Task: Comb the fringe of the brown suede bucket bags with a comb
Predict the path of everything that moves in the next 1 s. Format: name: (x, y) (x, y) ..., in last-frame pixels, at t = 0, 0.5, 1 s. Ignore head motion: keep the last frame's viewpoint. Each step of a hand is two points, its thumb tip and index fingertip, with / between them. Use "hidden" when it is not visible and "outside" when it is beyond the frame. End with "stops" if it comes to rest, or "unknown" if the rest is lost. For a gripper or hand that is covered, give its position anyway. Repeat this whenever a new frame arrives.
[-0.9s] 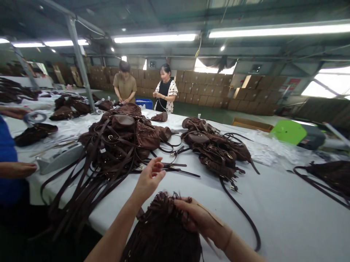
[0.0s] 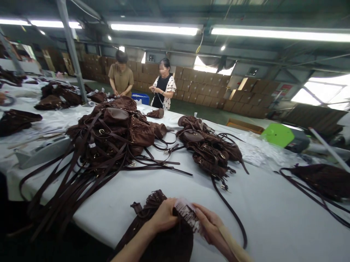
pale plastic comb: (187, 215) (187, 215) (182, 229)
left hand: (183, 214)/(184, 213) (169, 186)/(167, 192) (164, 194)/(163, 203)
right hand: (194, 208)/(188, 205) (192, 206)/(183, 205) (194, 220)/(183, 218)

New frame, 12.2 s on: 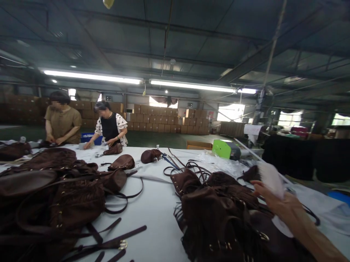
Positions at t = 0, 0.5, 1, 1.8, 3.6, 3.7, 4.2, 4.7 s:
pale plastic comb: (271, 182) (180, 232) outside outside outside outside outside outside
brown suede fringed bucket bag: (200, 222) (188, 227) outside outside hidden hidden outside hidden
right hand: (247, 184)/(244, 182) (194, 242)/(189, 217) outside outside outside outside outside outside

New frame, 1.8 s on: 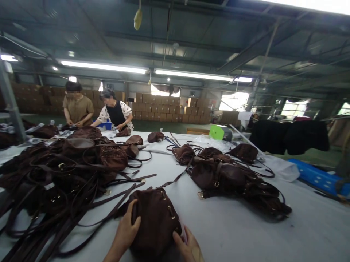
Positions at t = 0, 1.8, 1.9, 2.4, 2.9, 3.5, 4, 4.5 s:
pale plastic comb: (184, 234) (201, 238) (202, 226) (199, 225) (193, 211) (186, 211) (180, 202) (179, 208)
brown suede fringed bucket bag: (154, 222) (156, 231) (157, 230) (154, 220) (160, 218) (157, 224) (157, 216) (157, 218)
left hand: (140, 215)/(135, 201) (131, 211)/(137, 210) (132, 204)/(137, 204) (141, 230)/(144, 230) (149, 199)/(146, 196) (178, 245)/(184, 237) (183, 237)/(185, 231) (181, 233)/(176, 232)
right hand: (177, 232)/(176, 226) (196, 236)/(195, 233) (199, 228)/(199, 227) (196, 226)/(193, 228) (191, 209)/(188, 212) (183, 216)/(186, 210) (181, 206)/(181, 197) (181, 214)/(181, 202)

